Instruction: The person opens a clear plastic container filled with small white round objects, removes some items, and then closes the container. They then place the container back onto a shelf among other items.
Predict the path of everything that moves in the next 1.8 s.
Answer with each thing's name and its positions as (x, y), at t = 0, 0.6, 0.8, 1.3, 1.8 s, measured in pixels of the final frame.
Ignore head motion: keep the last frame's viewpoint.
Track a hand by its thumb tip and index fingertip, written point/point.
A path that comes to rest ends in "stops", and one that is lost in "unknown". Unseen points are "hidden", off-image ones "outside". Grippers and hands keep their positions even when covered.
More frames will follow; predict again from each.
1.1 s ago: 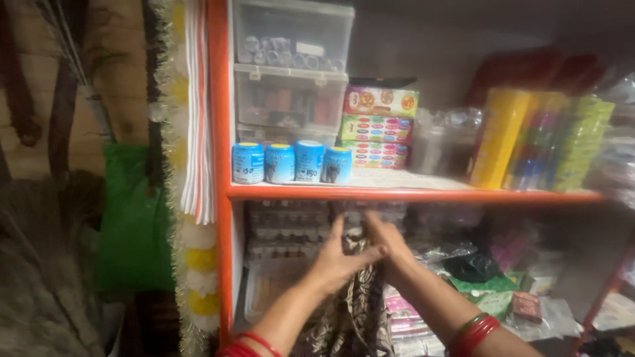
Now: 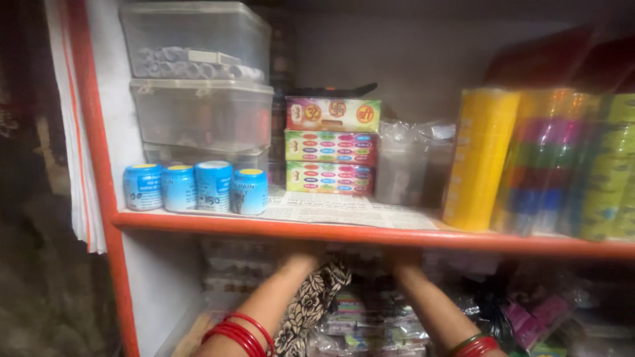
black and beige floral cloth: (310, 305) (314, 303) (314, 302) (318, 305) (315, 324)
left hand: (326, 226)/(320, 223) (326, 254)/(322, 249) (320, 250)/(320, 243) (328, 241)/(334, 248) (323, 270)/(319, 275)
right hand: (380, 230)/(389, 223) (390, 237)/(397, 234) (396, 237)/(401, 236) (399, 218)/(392, 218) (399, 263)/(401, 261)

